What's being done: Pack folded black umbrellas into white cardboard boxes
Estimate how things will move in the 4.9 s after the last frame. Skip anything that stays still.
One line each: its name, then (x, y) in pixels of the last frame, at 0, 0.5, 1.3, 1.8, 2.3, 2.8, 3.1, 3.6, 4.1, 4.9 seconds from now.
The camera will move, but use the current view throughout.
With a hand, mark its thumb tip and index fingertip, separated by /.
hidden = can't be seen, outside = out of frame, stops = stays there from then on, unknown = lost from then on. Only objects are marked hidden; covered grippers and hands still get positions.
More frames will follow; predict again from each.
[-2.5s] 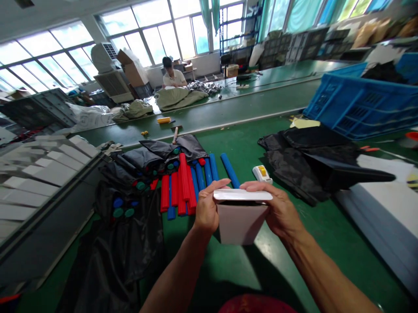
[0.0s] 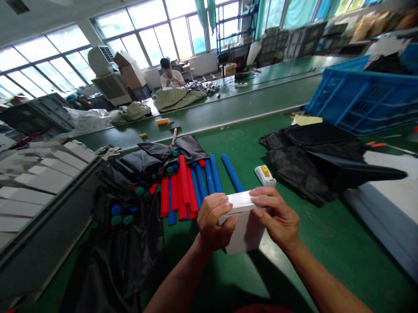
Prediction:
white cardboard box: (242, 223) (237, 213) (233, 218) (237, 220) (235, 214) (235, 211) (229, 215) (232, 221) (237, 227) (235, 229)
left hand: (232, 217)/(233, 209) (233, 212)/(229, 204) (217, 206)/(223, 197) (217, 206)/(225, 200) (229, 205)/(225, 197) (229, 207)/(227, 202) (227, 205)/(220, 195) (219, 214)/(210, 206) (222, 216)/(215, 216) (217, 216)/(220, 217)
right hand: (255, 209)/(254, 201) (250, 204)/(249, 198) (248, 202)/(248, 193) (252, 201)/(248, 194) (240, 203)/(239, 194) (241, 206)/(240, 199) (237, 202)/(235, 195) stops

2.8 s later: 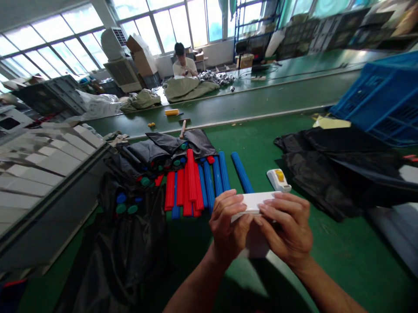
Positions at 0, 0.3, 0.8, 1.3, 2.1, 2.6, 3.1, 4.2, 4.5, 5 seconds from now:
white cardboard box: (253, 223) (247, 226) (251, 235) (257, 242) (255, 245) (258, 244) (260, 242) (259, 240) (254, 239) (256, 241)
left hand: (246, 216)/(245, 212) (244, 214)/(237, 201) (235, 223)/(225, 213) (238, 226)/(230, 224) (233, 226)/(236, 228) (231, 228)/(236, 227) (235, 237)/(242, 229) (240, 230)/(237, 230) (232, 229)/(229, 228) (231, 232)/(234, 219)
right hand: (259, 216)/(261, 210) (255, 211)/(255, 204) (257, 217)/(254, 204) (260, 216)/(258, 209) (258, 215)/(256, 207) (262, 215)/(260, 210) (261, 212)/(259, 208) (265, 208)/(261, 206) (260, 211)/(256, 208) (260, 215)/(258, 212)

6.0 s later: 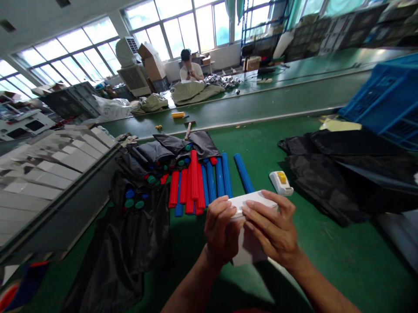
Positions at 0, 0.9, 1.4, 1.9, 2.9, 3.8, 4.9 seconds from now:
white cardboard box: (248, 226) (249, 217) (247, 213) (254, 222) (256, 221) (254, 229) (258, 250)
left hand: (235, 222)/(236, 212) (236, 221)/(241, 218) (234, 219)/(237, 219) (238, 224)/(239, 225) (238, 222)/(239, 222) (240, 224)/(243, 226) (257, 257)/(258, 259)

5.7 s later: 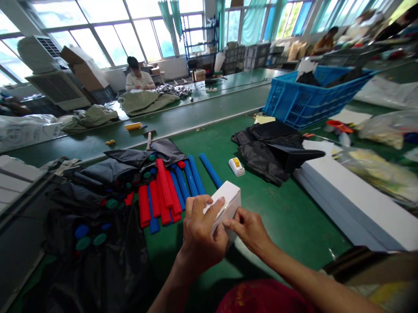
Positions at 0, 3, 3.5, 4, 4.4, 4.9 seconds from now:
white cardboard box: hidden outside outside (162, 286) (167, 285) (131, 299)
left hand: (215, 223)/(221, 201) outside unknown

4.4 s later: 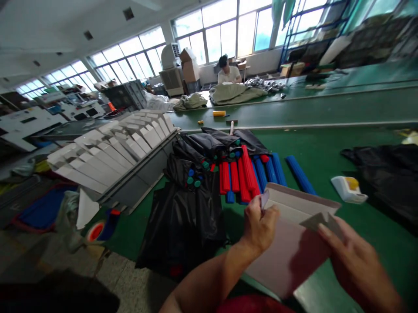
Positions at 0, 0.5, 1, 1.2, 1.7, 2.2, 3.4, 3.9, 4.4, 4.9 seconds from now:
white cardboard box: (291, 243) (251, 224) (161, 260) (163, 264) (190, 248) (243, 242) stops
folded black umbrella in sleeve: (211, 210) (211, 210) (209, 209) (208, 211) (263, 245) hidden (339, 280) (338, 283) (339, 280) (328, 266)
left hand: (276, 205)/(276, 204) (227, 192)/(234, 200) (115, 229)/(123, 226) (123, 229)/(132, 227) (177, 194)/(183, 197) (257, 195)/(252, 201) (291, 244)/(278, 239) (283, 241)/(270, 232) (291, 243)/(274, 227) (285, 240)/(268, 224)
right hand: (316, 226)/(308, 214) (306, 196)/(277, 203) (201, 211)/(205, 215) (205, 212)/(207, 215) (275, 251)/(271, 247) unknown

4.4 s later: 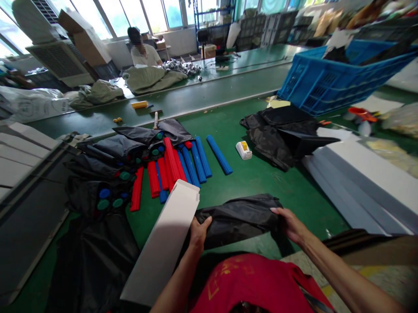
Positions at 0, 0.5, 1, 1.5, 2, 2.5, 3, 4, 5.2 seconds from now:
white cardboard box: (162, 243) (162, 243) (162, 243) (162, 243) (114, 288) (158, 286) (192, 268) (190, 256) (192, 264)
folded black umbrella in sleeve: (240, 222) (235, 214) (240, 214) (236, 213) (247, 207) (250, 207) (252, 208) (250, 206) (246, 210)
left hand: (209, 215)/(200, 207) (206, 215)/(195, 207) (220, 223)/(213, 205) (225, 224)/(218, 205) (158, 217)/(118, 220) (171, 237)/(145, 231) (205, 244)/(186, 217) (228, 236)/(232, 229) (209, 209)/(207, 204)
right hand: (270, 210)/(267, 209) (261, 202)/(261, 202) (266, 195)/(266, 202) (240, 202)/(237, 192) (252, 198)/(255, 193) (255, 197)/(260, 195) (239, 198)/(249, 192) (238, 193)/(244, 191) (230, 206)/(225, 198)

